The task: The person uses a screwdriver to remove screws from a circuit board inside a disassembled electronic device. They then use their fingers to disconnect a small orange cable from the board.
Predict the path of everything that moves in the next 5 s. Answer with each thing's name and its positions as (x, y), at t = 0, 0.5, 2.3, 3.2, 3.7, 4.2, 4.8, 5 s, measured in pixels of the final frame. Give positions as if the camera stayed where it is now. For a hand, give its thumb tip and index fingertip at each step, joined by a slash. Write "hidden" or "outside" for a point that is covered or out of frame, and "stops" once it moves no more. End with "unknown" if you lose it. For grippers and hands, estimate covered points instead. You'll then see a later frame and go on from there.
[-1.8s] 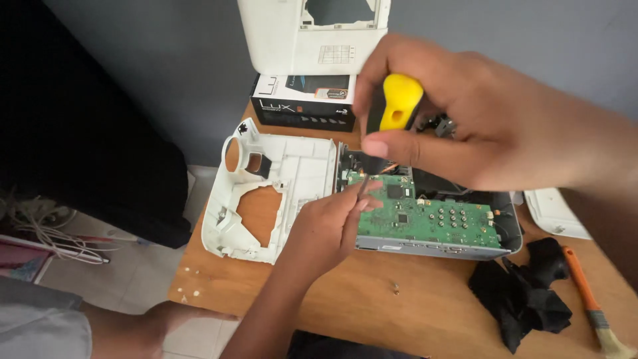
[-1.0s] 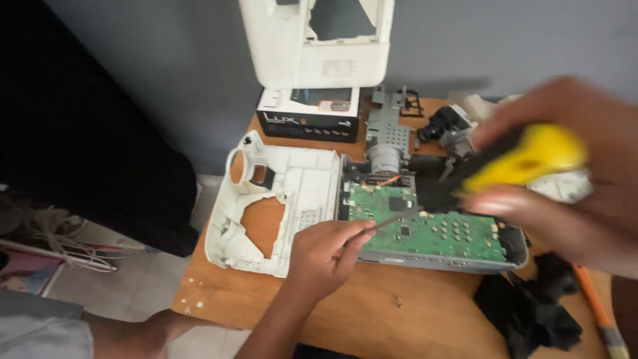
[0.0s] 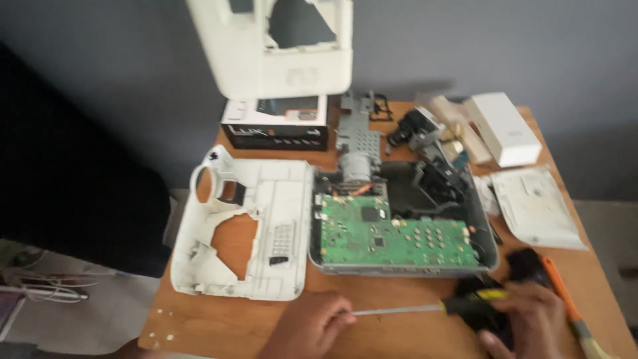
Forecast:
yellow and black screwdriver: (447, 306) (440, 288) (433, 281) stops
left hand: (353, 312)/(345, 313) (358, 301)/(347, 305) (345, 282)/(334, 295) (358, 303)/(358, 288) (370, 322)/(387, 310) (377, 321)/(378, 315) (373, 319)/(377, 310) (373, 317)/(372, 312)
right hand: (479, 326)/(494, 301) (475, 303)/(477, 291) (539, 326)/(539, 347) unknown

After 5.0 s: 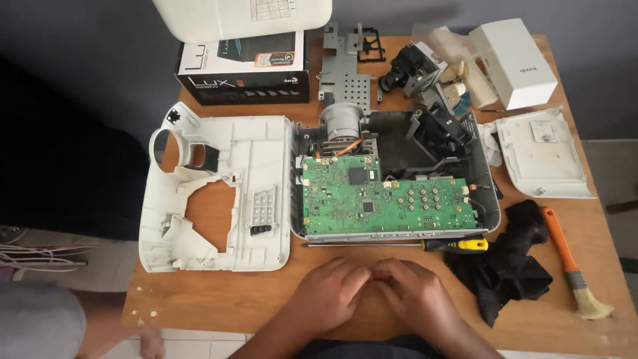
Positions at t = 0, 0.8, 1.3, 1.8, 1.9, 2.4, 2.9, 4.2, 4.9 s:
left hand: (362, 287)/(362, 282) (354, 287)/(361, 291) (355, 288)/(362, 290) (357, 289)/(362, 291) (356, 289)/(361, 291) (357, 289)/(362, 292) (357, 289)/(363, 291) (361, 296)/(366, 283) (354, 298)/(337, 273)
right hand: (381, 284)/(379, 280) (374, 156)/(367, 158) (371, 156)/(366, 158) (377, 153)/(371, 160) (378, 156)/(372, 161) (373, 159)/(380, 159) (377, 154)/(377, 160) (372, 308)/(380, 301) (361, 304)/(356, 296)

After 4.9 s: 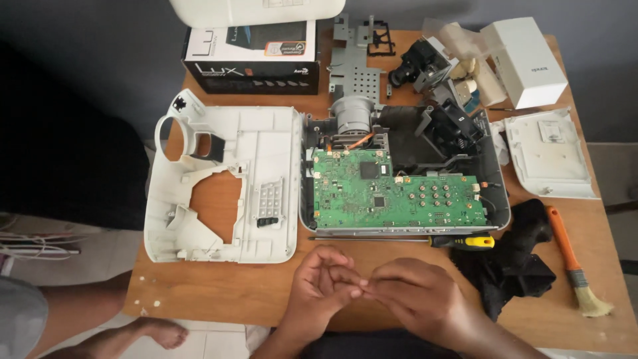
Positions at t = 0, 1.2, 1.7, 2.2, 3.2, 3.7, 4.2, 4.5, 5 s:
right hand: (370, 296)/(366, 289) (349, 150)/(334, 154) (341, 147)/(342, 150) (343, 146)/(348, 153) (347, 145)/(341, 153) (358, 143)/(352, 149) (355, 145)/(343, 142) (355, 151)/(337, 139) (350, 144)/(339, 146)

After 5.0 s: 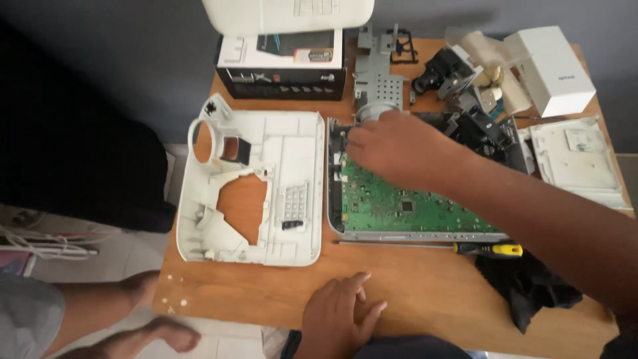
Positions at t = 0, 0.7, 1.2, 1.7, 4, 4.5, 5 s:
yellow and black screwdriver: (460, 247) (460, 247) (460, 247) (475, 275) (473, 60) (462, 48) (468, 25)
left hand: (384, 304)/(367, 275) (385, 307)/(369, 279) (376, 243)/(372, 224) (388, 212)/(392, 197) (432, 151)/(423, 151) (439, 140)/(448, 128) (433, 137)/(444, 125)
right hand: (375, 153)/(364, 154) (403, 168)/(401, 166) (505, 273)/(515, 248) (531, 299)/(531, 264) unknown

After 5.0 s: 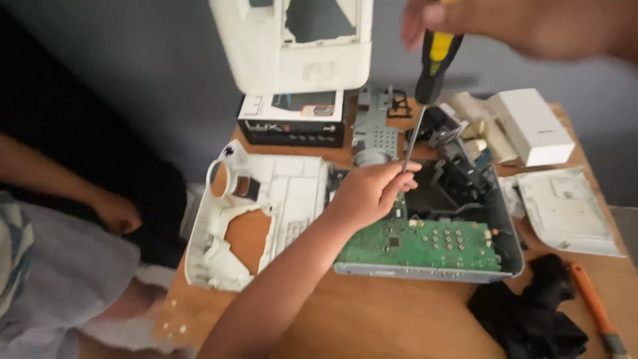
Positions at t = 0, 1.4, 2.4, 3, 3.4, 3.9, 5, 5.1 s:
yellow and black screwdriver: (428, 92) (446, 101) (435, 104) (455, 111) (436, 127) (459, 115) (465, 99) (457, 80)
left hand: (410, 181)/(420, 171) (409, 190)/(414, 182) (412, 192)/(415, 191) (407, 199)/(406, 179) (408, 287)/(399, 255) (379, 234)/(384, 226) (346, 218)/(355, 210) (344, 219)/(361, 197)
right hand: (476, 31)/outside (477, 48)/outside (473, 57)/(480, 6) (474, 65)/(517, 6) (466, 77)/(489, 28) (456, 64)/(518, 11) (476, 58)/(485, 33) (482, 34)/(479, 33)

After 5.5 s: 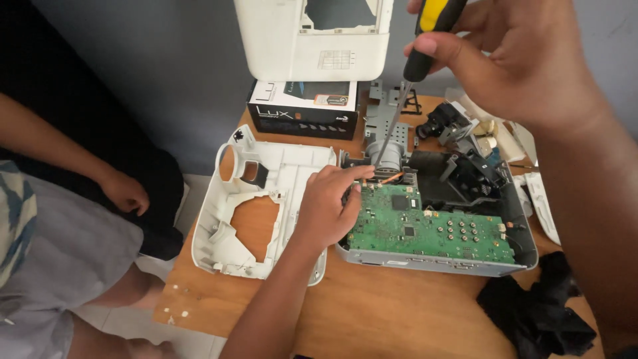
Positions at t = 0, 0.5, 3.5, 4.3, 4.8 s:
yellow and black screwdriver: (414, 74) (403, 84) hidden hidden (403, 81)
left hand: (354, 191)/(373, 169) (358, 187)/(372, 179) (353, 190)/(364, 185) stops
right hand: (424, 43)/(434, 9) (401, 56)/(411, 19) unknown

